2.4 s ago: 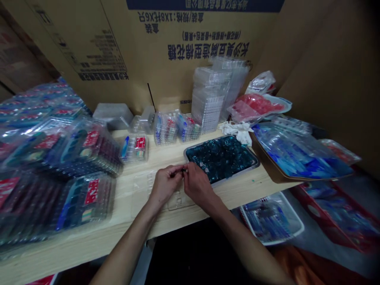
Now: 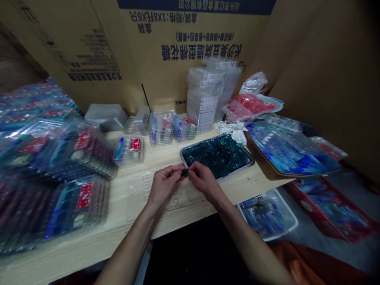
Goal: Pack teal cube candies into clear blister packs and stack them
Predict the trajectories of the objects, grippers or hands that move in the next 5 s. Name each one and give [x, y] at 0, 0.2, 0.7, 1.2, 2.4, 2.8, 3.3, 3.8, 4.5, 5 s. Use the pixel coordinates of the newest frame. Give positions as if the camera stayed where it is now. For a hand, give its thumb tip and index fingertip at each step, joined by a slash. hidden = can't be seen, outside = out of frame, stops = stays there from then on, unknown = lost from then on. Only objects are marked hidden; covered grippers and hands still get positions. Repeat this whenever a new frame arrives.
teal cube candy: [185, 173] [178, 178] [153, 183] hidden [169, 185] [166, 174] stops
teal cube candy: hidden hidden hidden hidden hidden hidden hidden hidden [195, 161] [167, 182]
left hand: [185, 171]/[185, 168] [178, 179]/[177, 174] [154, 185]/[154, 180] [173, 186]/[178, 187] [168, 185]/[168, 178] [172, 188]/[177, 189] [166, 182]/[170, 182] [190, 158]/[194, 158] [195, 159]/[196, 158] [166, 182]/[168, 178]
right hand: [189, 172]/[189, 175] [181, 178]/[185, 180] [213, 152]/[210, 153] [222, 157]/[216, 146] [182, 191]/[171, 184] [185, 203]/[176, 200] [199, 158]/[194, 151] [205, 153]/[203, 153] [199, 159]/[197, 161] [189, 196]/[179, 194]

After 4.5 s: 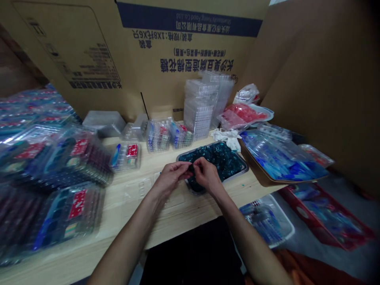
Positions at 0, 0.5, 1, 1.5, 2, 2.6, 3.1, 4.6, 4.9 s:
clear plastic blister tray: [173, 195] [173, 195] [173, 195] [173, 195] [173, 195] [173, 195] [161, 189] [140, 198] [119, 165]
teal cube candy: [162, 175] [162, 175] [162, 175] [162, 175] [162, 175] [162, 175] [162, 175] hidden [125, 147]
teal cube candy: [163, 181] [163, 181] [163, 181] [163, 181] [163, 181] [163, 181] [163, 181] hidden [126, 155]
teal cube candy: [191, 168] [164, 189] [164, 187] [164, 187] [164, 187] [164, 187] [164, 187] hidden [125, 164]
teal cube candy: hidden hidden hidden hidden [195, 167] [165, 193] [167, 193] hidden [126, 172]
left hand: [191, 166]/[192, 165] [162, 189]/[165, 185] [164, 197]/[170, 195] [193, 176]/[200, 171] [195, 166]/[196, 163] [162, 193]/[164, 189] [167, 203]/[174, 203] [124, 180]/[127, 171] [96, 179]/[105, 173]
right hand: [195, 167]/[193, 168] [185, 204]/[175, 202] [188, 200]/[179, 195] [202, 173]/[198, 171] [199, 169]/[196, 166] [178, 196]/[173, 192] [180, 198]/[172, 199] [183, 187]/[177, 188] [139, 146]/[134, 144]

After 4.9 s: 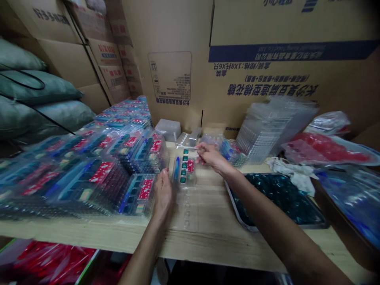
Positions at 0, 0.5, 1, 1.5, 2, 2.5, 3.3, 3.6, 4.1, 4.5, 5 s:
clear blister pack with blue stick and red sachet: [185, 170] [183, 166] [183, 163] [183, 159] [183, 162] [182, 177] [140, 189] stops
clear plastic blister tray: [188, 166] [183, 166] [183, 163] [183, 159] [182, 162] [182, 177] [139, 188] stops
clear plastic blister tray: [185, 212] [185, 212] [185, 212] [185, 212] [185, 212] [185, 212] [185, 212] [185, 212] [208, 203] [229, 200] [256, 212]
teal cube candy: [186, 151] [183, 158] [182, 156] [181, 150] [182, 153] [181, 160] [138, 177] hidden hidden hidden hidden
teal cube candy: [185, 158] [183, 163] [182, 160] [181, 155] [181, 158] [180, 167] [136, 183] hidden hidden hidden hidden
teal cube candy: [184, 165] [182, 167] [182, 164] [181, 160] [181, 162] [179, 176] [134, 189] hidden hidden hidden hidden
teal cube candy: [183, 173] [182, 172] [182, 169] [181, 164] [180, 166] [179, 184] hidden hidden hidden hidden hidden
left hand: [165, 171]/[168, 168] [175, 167]/[174, 166] [176, 166]/[176, 159] [174, 162]/[175, 156] [173, 165]/[175, 162] [167, 183]/[165, 173] [146, 209]/[143, 199] [169, 211]/[168, 198] [220, 224]/[219, 209] [233, 211]/[227, 199] [243, 183]/[235, 181]
right hand: [199, 154]/[195, 151] [192, 167]/[193, 163] [192, 166]/[191, 161] [192, 163]/[193, 156] [191, 167]/[189, 164] [190, 177]/[190, 172] unknown

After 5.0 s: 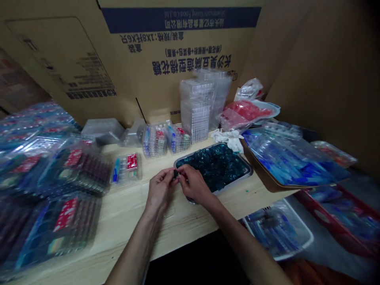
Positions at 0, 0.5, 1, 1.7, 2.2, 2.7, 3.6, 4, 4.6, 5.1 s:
teal cube candy: [176, 173] [162, 182] [164, 186] [152, 180] [157, 181] [157, 178] [158, 185] stops
left hand: [176, 170]/[175, 170] [167, 184]/[165, 179] [167, 188]/[166, 182] [151, 179]/[152, 176] [157, 181]/[160, 179] [157, 181]/[155, 177] [155, 185]/[160, 184] [157, 183]/[164, 182] [178, 183]/[180, 177] [177, 185]/[179, 177]
right hand: [180, 177]/[177, 174] [169, 182]/[167, 184] [170, 185]/[167, 187] [193, 170]/[189, 165] [191, 169]/[189, 167] [179, 178]/[172, 170] [211, 179]/[208, 172] [215, 177]/[213, 170] [190, 177]/[185, 173] [183, 180]/[181, 175]

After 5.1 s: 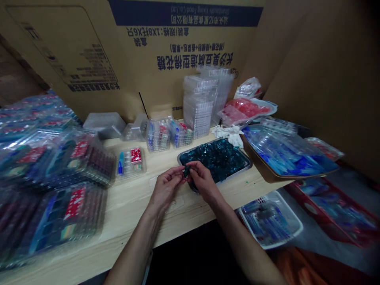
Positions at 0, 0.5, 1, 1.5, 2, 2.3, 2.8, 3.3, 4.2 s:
teal cube candy: [186, 171] [181, 178] [153, 177] [158, 183] [160, 182] stops
teal cube candy: hidden hidden hidden hidden hidden hidden hidden [179, 167] [164, 189]
left hand: [185, 174]/[185, 168] [182, 179]/[182, 176] [156, 176]/[157, 171] [160, 183]/[164, 179] [165, 185]/[170, 185] [167, 179]/[172, 171] [190, 162]/[192, 161] [179, 170]/[178, 163] [161, 189]/[165, 186]
right hand: [189, 170]/[187, 166] [184, 179]/[180, 176] [209, 162]/[204, 158] [207, 176]/[202, 170] [208, 171]/[202, 167] [199, 163]/[197, 157] [204, 160]/[204, 159] [193, 172]/[195, 172] [174, 204]/[167, 197]

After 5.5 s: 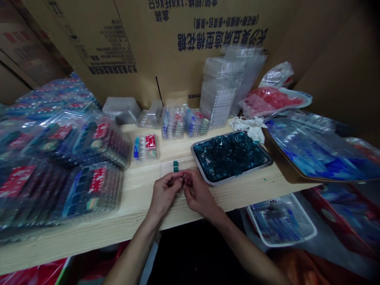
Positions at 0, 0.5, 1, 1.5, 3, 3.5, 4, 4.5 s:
teal cube candy: [183, 180] [181, 181] [180, 180] [180, 185] [173, 184] [177, 183] hidden hidden
left hand: [185, 180]/[185, 175] [185, 184]/[183, 176] [180, 181]/[178, 173] [180, 187]/[182, 180] [173, 185]/[172, 180] [176, 182]/[182, 183] [174, 186]/[182, 181] [170, 193]/[183, 181]
right hand: [186, 187]/[182, 173] [186, 182]/[183, 182] [184, 181]/[183, 179] [185, 188]/[181, 186] [191, 183]/[188, 181] [190, 204]/[178, 201] [192, 201]/[181, 199] [214, 178]/[205, 172]

